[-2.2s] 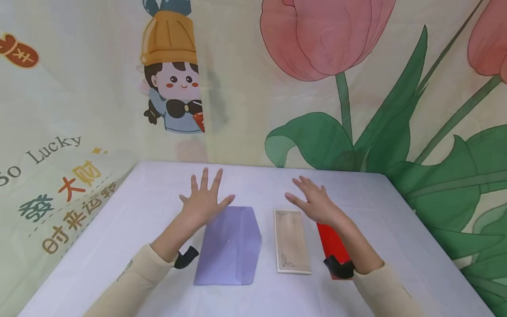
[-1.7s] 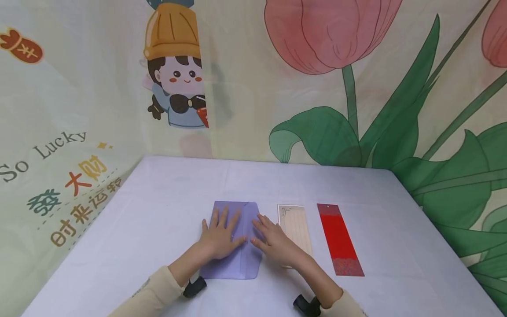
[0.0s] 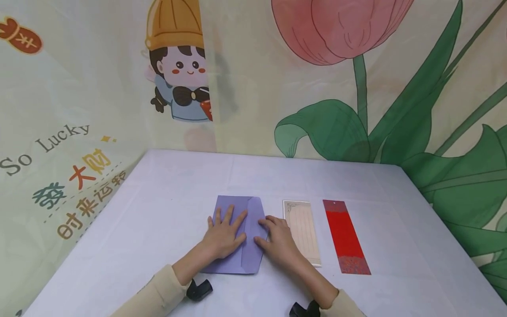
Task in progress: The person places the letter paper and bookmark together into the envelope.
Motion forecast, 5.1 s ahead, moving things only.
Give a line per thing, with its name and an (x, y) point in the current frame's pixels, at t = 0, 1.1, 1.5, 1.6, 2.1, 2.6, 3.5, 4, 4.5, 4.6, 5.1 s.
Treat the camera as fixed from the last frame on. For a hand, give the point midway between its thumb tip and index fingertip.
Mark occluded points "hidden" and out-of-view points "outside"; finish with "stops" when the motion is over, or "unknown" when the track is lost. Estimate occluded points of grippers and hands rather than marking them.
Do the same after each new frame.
cream letter paper: (301, 232) (301, 232) (301, 232) (301, 232) (301, 232) (301, 232) (301, 232) (298, 230) (297, 228) (297, 230) (267, 229)
left hand: (244, 223) (242, 216) (241, 213) (241, 212) (244, 212) (242, 214) stops
right hand: (256, 230) (256, 225) (255, 223) (254, 223) (254, 224) (252, 225) (294, 225) (293, 222) (292, 222) (293, 222) (272, 222)

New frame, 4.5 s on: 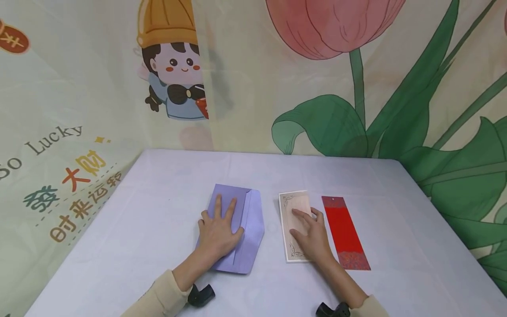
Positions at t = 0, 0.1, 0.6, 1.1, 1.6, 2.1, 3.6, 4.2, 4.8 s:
cream letter paper: (296, 226) (296, 228) (265, 227) (255, 232) (254, 232) (251, 232) (247, 230) (248, 226) (248, 225)
right hand: (291, 220) (292, 220) (270, 220) (259, 227) (257, 225) (252, 225) (251, 230) (248, 228) (246, 228)

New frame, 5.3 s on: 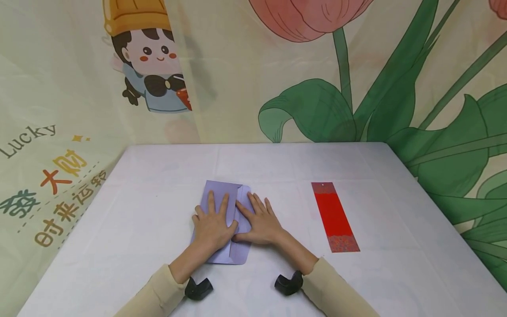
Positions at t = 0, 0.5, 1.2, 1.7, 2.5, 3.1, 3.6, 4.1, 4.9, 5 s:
red bookmark: (334, 216) (334, 216) (334, 216) (332, 216) (333, 215) (336, 215) (335, 215) (335, 214) (277, 217) (264, 218)

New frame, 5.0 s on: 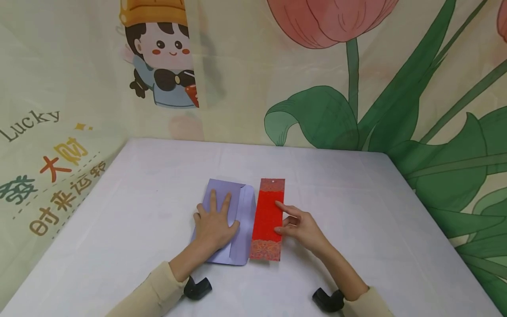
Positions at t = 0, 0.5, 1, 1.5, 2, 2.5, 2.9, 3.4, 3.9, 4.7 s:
red bookmark: (269, 219) (251, 223) (246, 224) (244, 224) (241, 224) (241, 223) (239, 224) (238, 219) hidden hidden
right hand: (275, 217) (257, 220) (249, 222) (243, 223) (239, 229) (240, 227) (242, 227) (237, 226) unknown

